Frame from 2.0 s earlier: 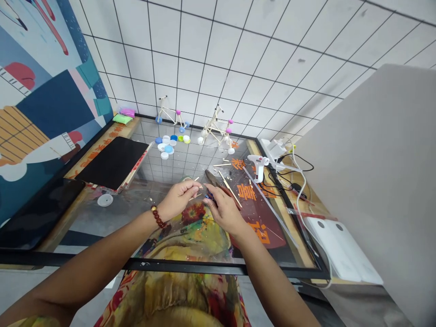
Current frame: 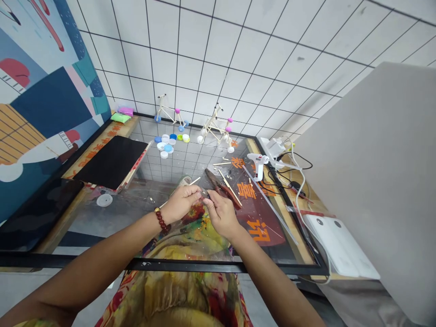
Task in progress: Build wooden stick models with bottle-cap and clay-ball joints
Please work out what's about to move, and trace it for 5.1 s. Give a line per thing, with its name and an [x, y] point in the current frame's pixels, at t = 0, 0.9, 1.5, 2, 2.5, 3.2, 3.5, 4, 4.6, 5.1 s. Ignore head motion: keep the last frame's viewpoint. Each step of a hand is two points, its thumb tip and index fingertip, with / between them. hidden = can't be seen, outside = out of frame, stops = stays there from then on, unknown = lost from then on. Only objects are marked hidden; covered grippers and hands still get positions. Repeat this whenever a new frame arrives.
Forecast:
left hand: [204, 191]/[200, 199] [202, 188]/[204, 193] [206, 192]/[206, 200] [203, 187]/[204, 187] [202, 191]/[207, 192] [204, 189]/[208, 186] [203, 188]/[204, 184] [203, 191]/[205, 190] [202, 193]/[206, 194] [203, 197]/[205, 200]
right hand: [207, 199]/[202, 200] [207, 197]/[203, 189] [209, 199]/[207, 204] [208, 196]/[205, 190] [207, 198]/[206, 201] [212, 191]/[209, 191] [209, 194]/[206, 191] [206, 197]/[204, 195] [206, 199]/[210, 207] [207, 202]/[211, 209]

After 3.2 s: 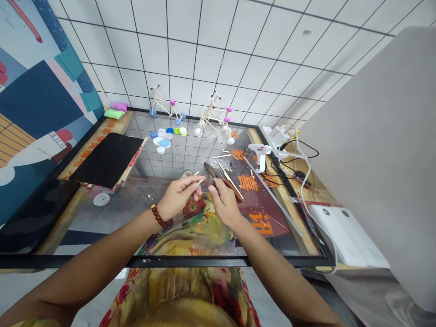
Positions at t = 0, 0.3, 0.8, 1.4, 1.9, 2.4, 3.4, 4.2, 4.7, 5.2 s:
blue thread snips: [212, 183] [209, 186] [206, 187] [205, 189] [206, 193] [209, 189] [208, 190] [216, 190] [209, 184] [206, 188]
short wooden stick: [200, 182] [197, 180] [200, 186] [200, 188] [200, 191] [201, 187] [203, 189] [204, 189] [198, 182] [200, 187]
left hand: [202, 185]/[206, 181] [201, 183]/[202, 179] [201, 186]/[203, 185] [200, 188]/[204, 189] [201, 192]/[203, 195] [203, 187]/[204, 192] [203, 189]/[204, 191] [207, 193]/[203, 190] [201, 183]/[202, 181] [202, 187]/[204, 188]
right hand: [211, 186]/[208, 186] [207, 189]/[205, 186] [205, 192]/[203, 190] [205, 194]/[209, 202] [205, 197]/[210, 205] [210, 191]/[210, 199] [207, 193]/[211, 203] [205, 189]/[204, 188] [208, 188]/[203, 186] [205, 192]/[205, 194]

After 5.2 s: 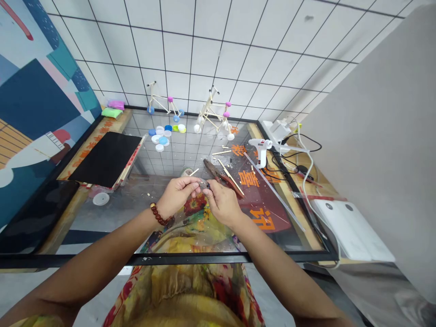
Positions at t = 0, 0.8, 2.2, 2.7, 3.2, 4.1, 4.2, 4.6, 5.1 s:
blue thread snips: [206, 185] [205, 185] [209, 183] [215, 188] [218, 183] [214, 176] [215, 179] [209, 185] [209, 193]
short wooden stick: [199, 184] [198, 183] [193, 176] [193, 183] [202, 180] [189, 177] [190, 176] [196, 178] [179, 171]
left hand: [201, 184]/[203, 185] [203, 184]/[204, 183] [195, 174]/[197, 178] [195, 175]/[193, 176] [197, 179]/[195, 181] [194, 173]/[198, 174] [194, 173]/[199, 175] [199, 179]/[201, 183] [184, 166]/[185, 167]
right hand: [205, 189]/[205, 191] [205, 190]/[203, 187] [208, 188]/[207, 184] [197, 194]/[204, 183] [208, 182]/[205, 184] [211, 182]/[206, 175] [212, 183]/[207, 173] [206, 189]/[201, 180] [206, 191]/[207, 185]

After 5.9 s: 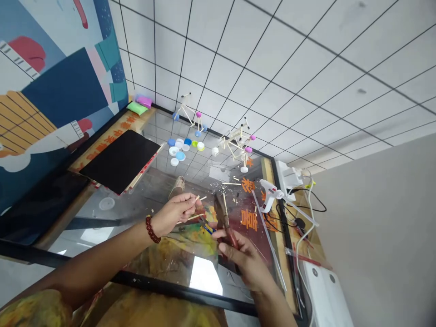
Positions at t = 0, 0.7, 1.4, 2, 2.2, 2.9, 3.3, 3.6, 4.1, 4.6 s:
red-handled pliers: [227, 225] [212, 221] [213, 224] [255, 233] [267, 241] [257, 239] [250, 241] [249, 239] [253, 243] [248, 238]
short wooden stick: [200, 200] [199, 199] [200, 199] [218, 199] [230, 201] [232, 207] [229, 209] [229, 206] [228, 211] [219, 222]
left hand: [199, 198]/[199, 206] [203, 202]/[202, 209] [203, 200]/[202, 210] [222, 199]/[218, 210] [237, 200]/[232, 209] [235, 204]/[231, 216] [231, 208]/[228, 219] [234, 203]/[229, 217] [239, 217]/[224, 223] [236, 210]/[224, 224]
right hand: [220, 245]/[215, 238] [212, 249]/[207, 236] [220, 256]/[218, 251] [242, 274]/[229, 253] [256, 279]/[240, 253] [255, 281]/[242, 256] [251, 274]/[238, 258] [254, 266]/[241, 255] [257, 261]/[243, 253] [247, 257]/[238, 234]

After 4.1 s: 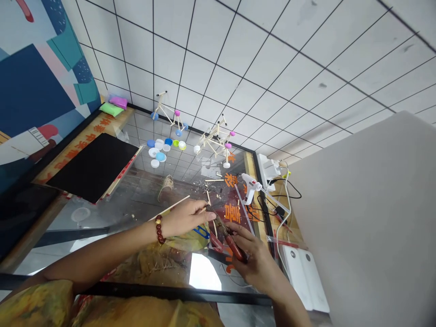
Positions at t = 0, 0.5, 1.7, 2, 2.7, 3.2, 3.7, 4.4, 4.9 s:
red-handled pliers: [225, 238] [223, 233] [225, 232] [223, 229] [222, 220] [220, 214] [221, 211] [228, 216] [227, 217]
short wooden stick: [206, 209] [197, 221] [204, 206] [203, 206] [203, 202] [200, 198] stops
left hand: [215, 213]/[203, 221] [212, 207]/[203, 222] [210, 202]/[206, 214] [209, 202]/[206, 213] [204, 204]/[203, 216] [203, 200]/[200, 211] [202, 198]/[201, 205] [205, 197]/[209, 196] [202, 197]/[205, 196]
right hand: [236, 253]/[222, 247] [226, 250]/[219, 229] [231, 249]/[221, 225] [227, 248]/[218, 227] [231, 242]/[220, 225] [230, 229]/[223, 209] [231, 223]/[229, 204] [232, 230]/[235, 211] [227, 226]/[235, 211]

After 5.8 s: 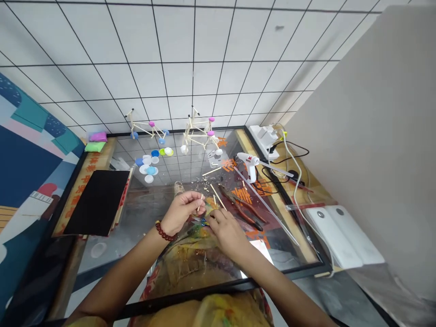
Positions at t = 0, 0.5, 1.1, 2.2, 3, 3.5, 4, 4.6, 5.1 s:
blue thread snips: [204, 221] [220, 199] [212, 203] [216, 205] [215, 209] [217, 211] [214, 217] [224, 200] [218, 209]
short wooden stick: [200, 203] [205, 198] [205, 200] [201, 203] [208, 206] [208, 210] [206, 216] [204, 207] [209, 206]
left hand: [206, 200]/[203, 199] [203, 198]/[206, 198] [204, 200]/[210, 203] [205, 199]/[209, 197] [207, 204]/[212, 207] [209, 208]/[214, 211] [210, 217]/[213, 223] [209, 204]/[210, 206] [209, 206]/[210, 206]
right hand: [206, 228]/[204, 220] [215, 206]/[214, 194] [214, 212]/[210, 203] [215, 211]/[214, 204] [214, 214]/[211, 211] [214, 216]/[213, 217] [216, 224]/[213, 223] [225, 206]/[222, 207] [217, 214]/[213, 209]

